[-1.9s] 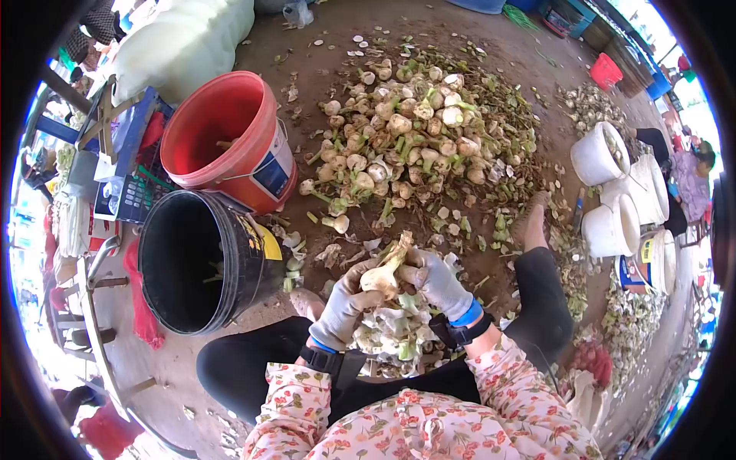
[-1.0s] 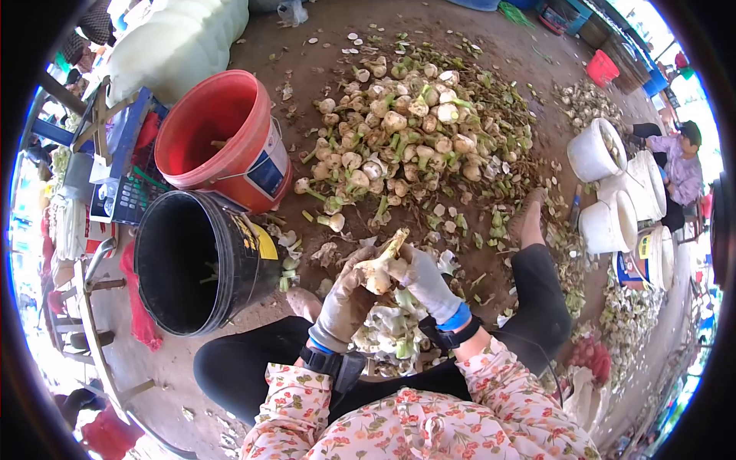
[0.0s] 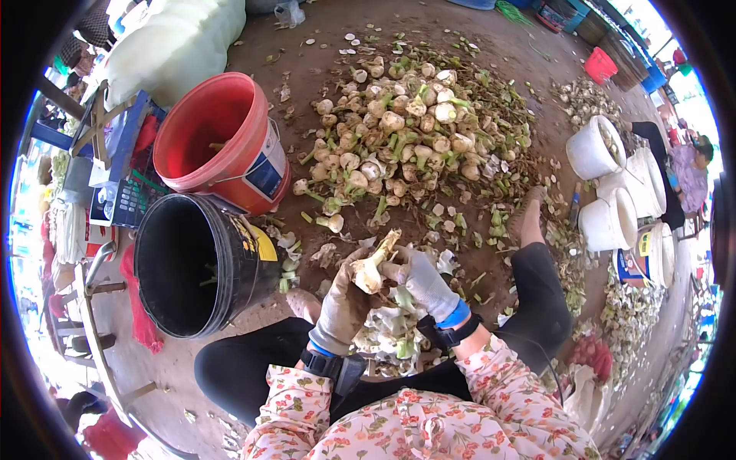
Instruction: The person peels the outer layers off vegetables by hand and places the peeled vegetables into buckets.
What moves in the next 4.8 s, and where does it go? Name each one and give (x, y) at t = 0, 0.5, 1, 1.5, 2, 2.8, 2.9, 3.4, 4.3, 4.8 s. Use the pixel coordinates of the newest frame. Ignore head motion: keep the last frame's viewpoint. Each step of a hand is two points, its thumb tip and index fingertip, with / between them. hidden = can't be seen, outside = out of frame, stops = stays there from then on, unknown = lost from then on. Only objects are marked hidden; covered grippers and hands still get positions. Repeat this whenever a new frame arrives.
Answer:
garlic bulb with green stalk: (368, 274) (368, 269) (358, 277) (359, 272) (365, 270) (366, 279) (377, 286) (372, 279) (376, 282) (344, 268)
left hand: (343, 263)/(369, 252) (377, 283)/(351, 247) (333, 268)/(371, 272) (350, 280)/(361, 250) (364, 287)/(357, 254) (369, 300)/(372, 263) (375, 305)/(377, 264) (380, 302)/(367, 255) (382, 307)/(370, 257) (326, 279)/(352, 251)
right hand: (382, 268)/(378, 260) (381, 263)/(385, 260) (415, 243)/(410, 231) (377, 270)/(379, 265) (393, 277)/(392, 277) (410, 267)/(414, 263) (423, 251)/(419, 240) (431, 251)/(422, 243) (448, 234)/(446, 226) (416, 251)/(408, 246)

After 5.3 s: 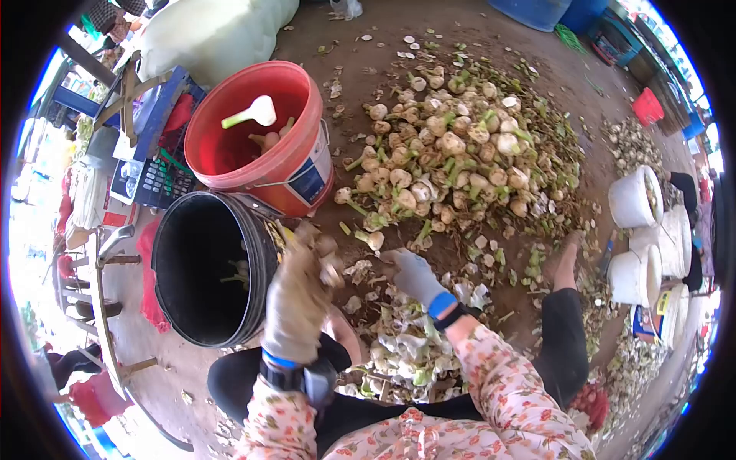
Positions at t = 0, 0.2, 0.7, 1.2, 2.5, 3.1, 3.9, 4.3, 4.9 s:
garlic bulb with short stalk: (374, 240) (369, 237) (366, 275) (391, 305) (376, 338) (399, 348) (400, 350) (398, 352) hidden
left hand: (297, 243)/(313, 231) (347, 289)/(353, 279) (372, 287)/(359, 267) (399, 326)/(390, 291) (376, 314)/(386, 317) (413, 339)/(418, 327) (401, 334)/(404, 324) (409, 337)/(408, 318) (406, 349)/(407, 339)
right hand: (391, 273)/(383, 255) (371, 253)/(371, 237) (398, 275)/(391, 269) (404, 296)/(397, 291) (461, 279)/(422, 274) (418, 312)/(392, 296) (416, 315)/(389, 303) (438, 308)/(395, 299) (422, 321)/(386, 316)

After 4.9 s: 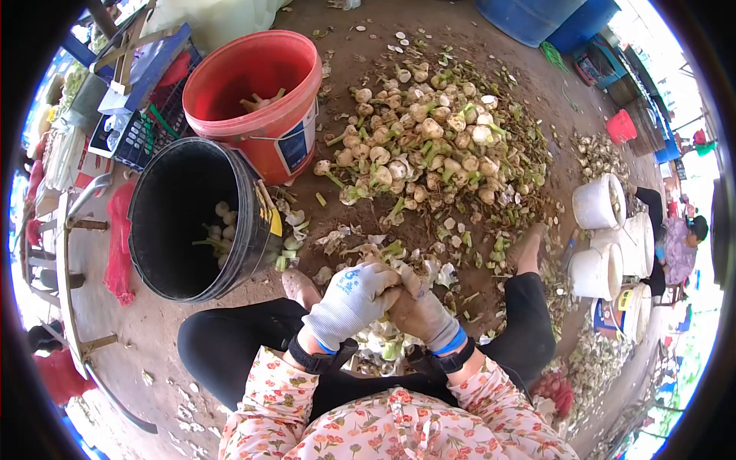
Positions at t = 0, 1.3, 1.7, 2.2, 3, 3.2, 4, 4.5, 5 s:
garlic bulb with short stalk: hidden (366, 287) (355, 314) (334, 325) (327, 378) (325, 361) (259, 346) (122, 269) hidden
left hand: (394, 294)/(394, 285) (356, 264)/(360, 247) (374, 337)/(355, 296) (291, 307)/(351, 295) (333, 400)/(325, 348) (326, 403)/(326, 371) (219, 359)/(244, 325) (187, 239)/(218, 217) (330, 175)/(330, 158)
right hand: (408, 267)/(371, 266) (382, 284)/(376, 270) (369, 307)/(368, 293) (363, 334)/(363, 317) (357, 403)/(353, 391) (398, 355)/(400, 329) (563, 285)/(525, 294) (510, 264)/(492, 250) (427, 231)/(421, 223)

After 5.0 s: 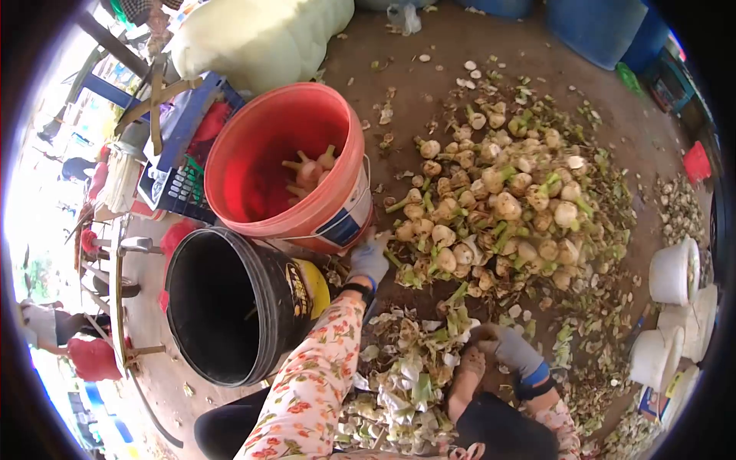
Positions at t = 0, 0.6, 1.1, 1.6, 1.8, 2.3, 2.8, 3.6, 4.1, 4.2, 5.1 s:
garlic bulb with thin green stalk: (381, 238) (443, 320) (456, 338) (457, 327) (444, 326) (413, 351) (394, 334) (250, 329) hidden hidden hidden
left hand: (386, 254)/(387, 233) (446, 338)/(437, 302) (456, 358)/(451, 320) (448, 329)/(444, 316) (442, 338)/(436, 311) (400, 329)/(437, 343) (379, 315)/(402, 316) (228, 359)/(252, 321) (402, 337)/(406, 321) (409, 331)/(411, 313) (419, 386)/(413, 338)
right hand: (478, 346)/(475, 331) (452, 313)/(449, 305) (471, 328)/(462, 322) (472, 324)/(472, 309) (475, 327)/(468, 325) (480, 351)/(464, 335) (452, 384)/(452, 353) (444, 375)/(444, 363) (428, 278)/(419, 271) (424, 273)/(416, 261) (449, 338)/(439, 330)

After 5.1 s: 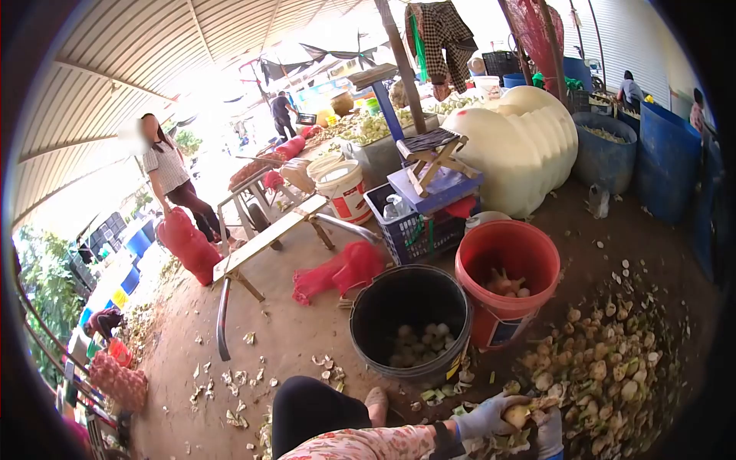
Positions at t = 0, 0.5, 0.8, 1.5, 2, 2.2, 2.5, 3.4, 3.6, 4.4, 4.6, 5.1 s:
large garlic bulb with long stalk: (520, 414) (512, 409) (517, 407) (517, 419) (502, 427) (511, 409) (486, 398) (542, 282) stops
garlic bulb with long green stalk: hidden hidden hidden hidden hidden (546, 393) (546, 393) (514, 413) (512, 413) (512, 422) (509, 419) (510, 415)
left hand: (512, 428)/(528, 398) (513, 404)/(523, 404) (513, 390)/(525, 408) (517, 417)/(535, 409) (513, 434)/(532, 397) (519, 406)/(525, 391) (503, 380)/(516, 387) (512, 405)/(513, 388) (520, 421)/(526, 395) (523, 429)/(534, 403) (532, 409)/(540, 403) (521, 405)/(520, 397)
right hand: (543, 409)/(536, 407) (540, 410)/(538, 405) (535, 411)/(538, 401) (574, 406)/(565, 402) (536, 416)/(541, 403) (536, 416)/(535, 418) (531, 437)/(529, 438) (531, 407)/(529, 401) (543, 407)/(537, 400) (538, 414)/(534, 412) (533, 417)/(529, 417) (540, 417)/(537, 418)

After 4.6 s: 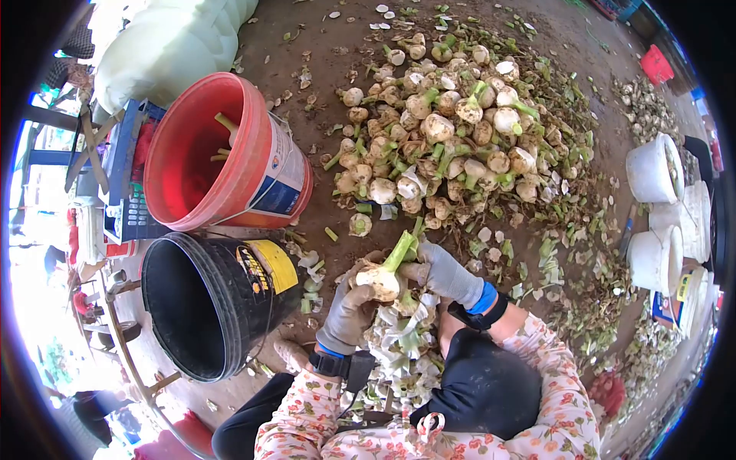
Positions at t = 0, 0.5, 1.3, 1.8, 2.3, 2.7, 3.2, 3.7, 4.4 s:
garlic bulb with long green stalk: (379, 282) (379, 270) (361, 267) (374, 272) (387, 274) (372, 277) (376, 281) (378, 281) (384, 282)
left hand: (371, 289)/(383, 255) (365, 272)/(359, 258) (360, 281)/(350, 248) (392, 285)/(367, 248) (401, 294)/(376, 250) (337, 267)/(392, 257) (387, 288)/(363, 252) (394, 299)/(376, 255) (402, 304)/(376, 242)
right hand: (397, 272)/(395, 271) (404, 266)/(404, 266) (400, 284)/(401, 252) (392, 279)/(386, 262) (401, 261)/(394, 254) (403, 266)/(396, 259) (408, 263)/(404, 261) (428, 241)/(431, 230) (413, 243)/(405, 246)

